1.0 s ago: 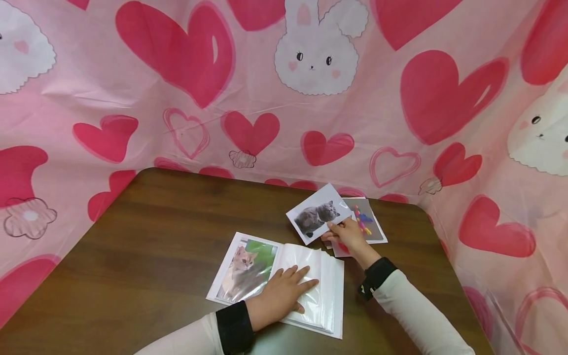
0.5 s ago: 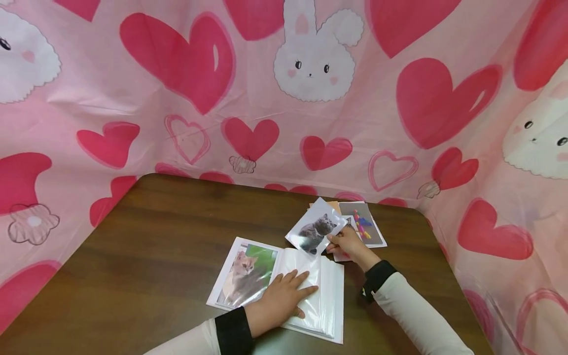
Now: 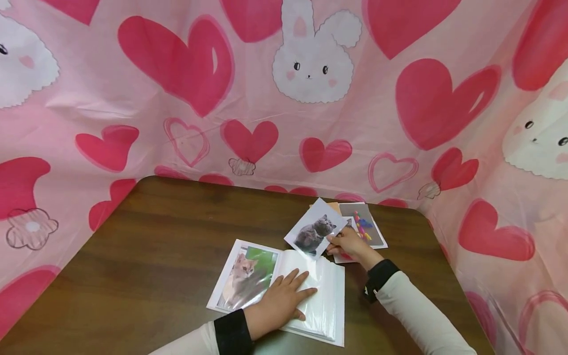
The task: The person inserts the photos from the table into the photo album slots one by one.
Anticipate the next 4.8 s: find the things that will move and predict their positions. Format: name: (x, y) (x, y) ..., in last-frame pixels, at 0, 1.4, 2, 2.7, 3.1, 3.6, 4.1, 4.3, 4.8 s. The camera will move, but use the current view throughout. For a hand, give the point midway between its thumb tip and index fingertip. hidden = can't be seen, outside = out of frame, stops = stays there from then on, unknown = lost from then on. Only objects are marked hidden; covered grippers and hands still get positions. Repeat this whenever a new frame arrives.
gray cat photo: (316, 230) (309, 235) (312, 232) (308, 241) (305, 242) (305, 256) (304, 261) (304, 266) (303, 279)
left hand: (308, 310) (301, 300) (302, 299) (297, 303) (300, 316) stops
right hand: (324, 240) (316, 249) (321, 247) (316, 230) (315, 223) (309, 230) (304, 230) (304, 234) (302, 246)

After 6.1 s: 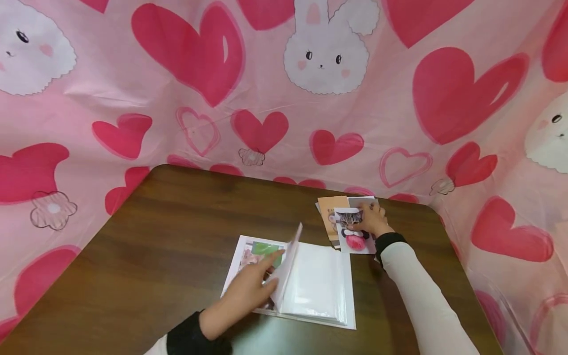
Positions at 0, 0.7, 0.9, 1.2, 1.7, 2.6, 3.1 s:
photo of tabby cat with pink ball: (355, 230) (360, 225) (342, 200) (297, 204) (284, 211) (276, 237) (271, 249)
left hand: (278, 269) (244, 281) (257, 277) (269, 283) (269, 282) (271, 297) (273, 299)
right hand: (352, 217) (363, 215) (351, 201) (308, 210) (293, 217) (289, 221) (281, 229)

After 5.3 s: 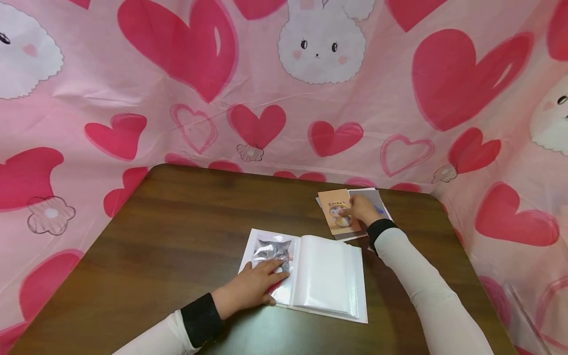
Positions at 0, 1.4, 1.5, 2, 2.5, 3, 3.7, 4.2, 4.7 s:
orange cartoon cat photo: (339, 212) (335, 215) (336, 215) (338, 197) (330, 206) (332, 206) (316, 217) (324, 218) (322, 223)
left hand: (279, 292) (324, 295) (324, 293) (323, 289) stops
right hand: (340, 209) (341, 205) (342, 204) (351, 201) (340, 211) (343, 212) (326, 221) (333, 219) (332, 225)

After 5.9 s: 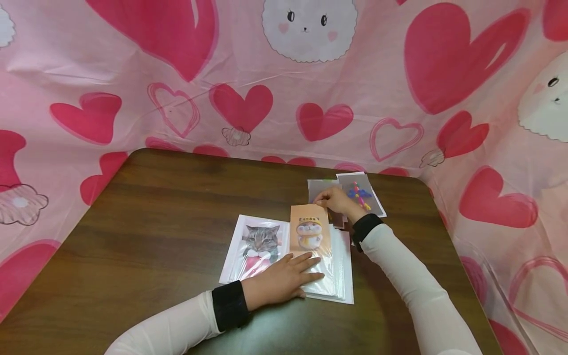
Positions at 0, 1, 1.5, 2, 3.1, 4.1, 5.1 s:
orange cartoon cat photo: (311, 236) (308, 257) (294, 247) hidden hidden hidden hidden
colorful toy airplane photo: (324, 200) (324, 200) (324, 200) (319, 208) (293, 185) (269, 203) (261, 229)
left hand: (312, 289) (315, 288) (285, 250) (232, 264) (264, 266) (265, 266) (263, 281)
right hand: (312, 205) (313, 231) (292, 206) (325, 195) (306, 195) (285, 211) (275, 203)

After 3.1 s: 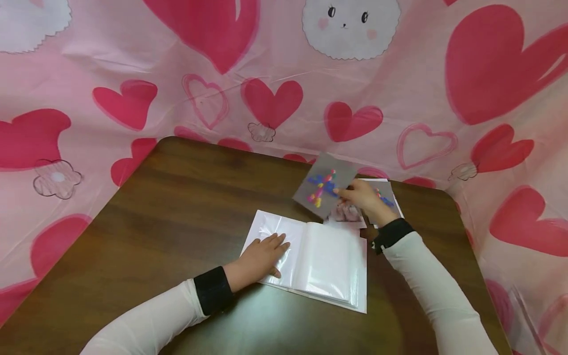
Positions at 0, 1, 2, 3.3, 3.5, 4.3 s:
colorful toy airplane photo: (325, 185) (296, 202) (283, 226) (278, 250) stops
left hand: (280, 264) (281, 264) (279, 279) (279, 278) (279, 279) (316, 271)
right hand: (328, 197) (305, 211) (295, 202) unknown

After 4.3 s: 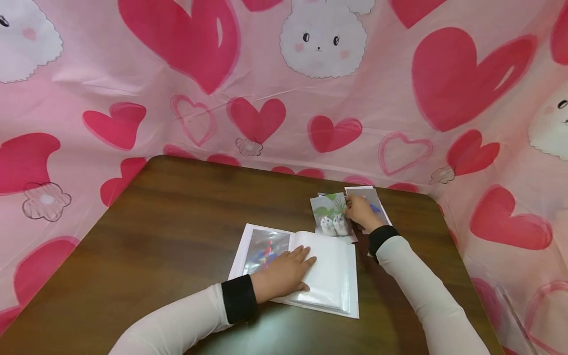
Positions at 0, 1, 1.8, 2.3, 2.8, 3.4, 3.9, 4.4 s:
photo of two white animals under green leaves: (331, 216) (336, 203) (330, 212) (328, 213) (323, 225) (320, 229) (319, 241) (317, 259)
left hand: (306, 276) (320, 280) (320, 278) (321, 278) (321, 283) (319, 298) stops
right hand: (340, 208) (342, 212) (337, 224) (335, 223) (331, 230) (327, 207) (322, 217) (321, 231)

